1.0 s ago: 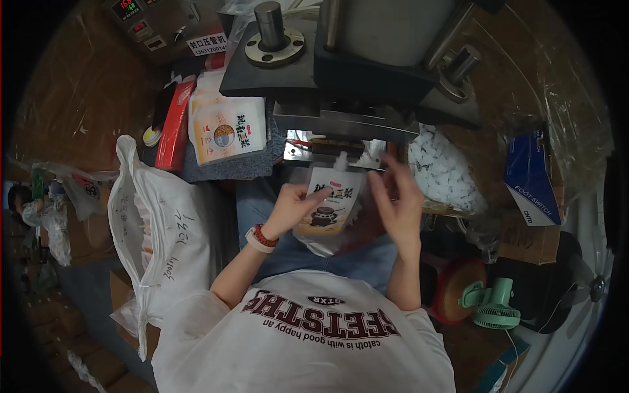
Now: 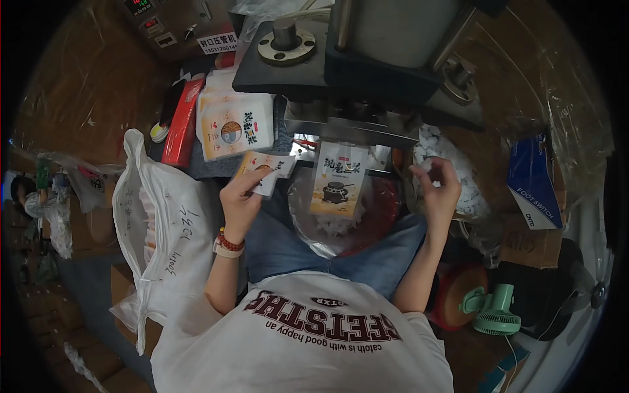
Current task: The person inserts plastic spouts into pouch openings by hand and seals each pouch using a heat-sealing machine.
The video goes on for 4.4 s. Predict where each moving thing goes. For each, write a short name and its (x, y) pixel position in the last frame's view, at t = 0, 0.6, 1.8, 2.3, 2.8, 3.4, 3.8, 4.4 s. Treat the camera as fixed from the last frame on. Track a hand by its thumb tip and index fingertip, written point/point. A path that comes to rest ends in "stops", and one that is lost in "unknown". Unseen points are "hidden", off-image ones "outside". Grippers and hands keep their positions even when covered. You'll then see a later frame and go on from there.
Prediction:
printed white and yellow pouch: (263, 171) (336, 202) hidden hidden hidden hidden hidden hidden
printed white and yellow pouch: (236, 126) (236, 126) (300, 193) (340, 188) (377, 262) (332, 178) (324, 201) (334, 197)
white plastic spout: (425, 168) (348, 161) hidden hidden hidden hidden hidden hidden
left hand: (257, 189)/(265, 171) (342, 189)/(342, 192) (292, 203)/(303, 191) (336, 163)/(340, 169) (375, 252)/(368, 261) (323, 149)/(328, 162) (313, 179)/(322, 183) (324, 173)/(332, 178)
right hand: (414, 169)/(427, 164) (372, 182)/(397, 158) (329, 206)/(331, 187) (424, 161)/(433, 154) (421, 166)/(427, 160) (409, 208)/(411, 201) (373, 207)/(374, 198) (384, 204)/(385, 198)

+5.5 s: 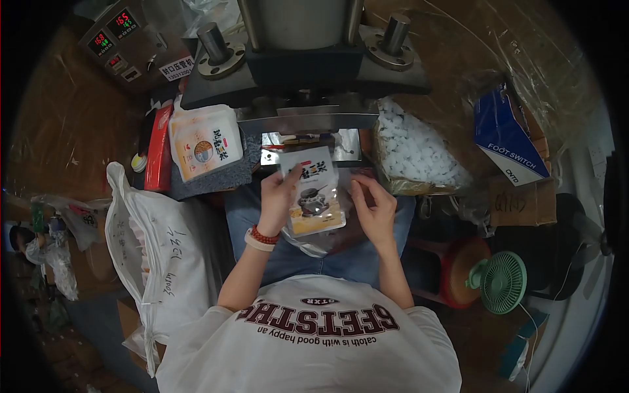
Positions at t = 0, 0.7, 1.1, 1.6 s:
printed white and yellow pouch: (312, 192) (297, 180) (324, 182) (324, 182)
left hand: (297, 166)/(305, 172) (277, 154)/(288, 152) (308, 156)/(315, 155) (309, 156)/(315, 155)
right hand: (352, 187)/(354, 178) (320, 162)/(314, 170) (349, 168)/(343, 175) (349, 169)/(343, 170)

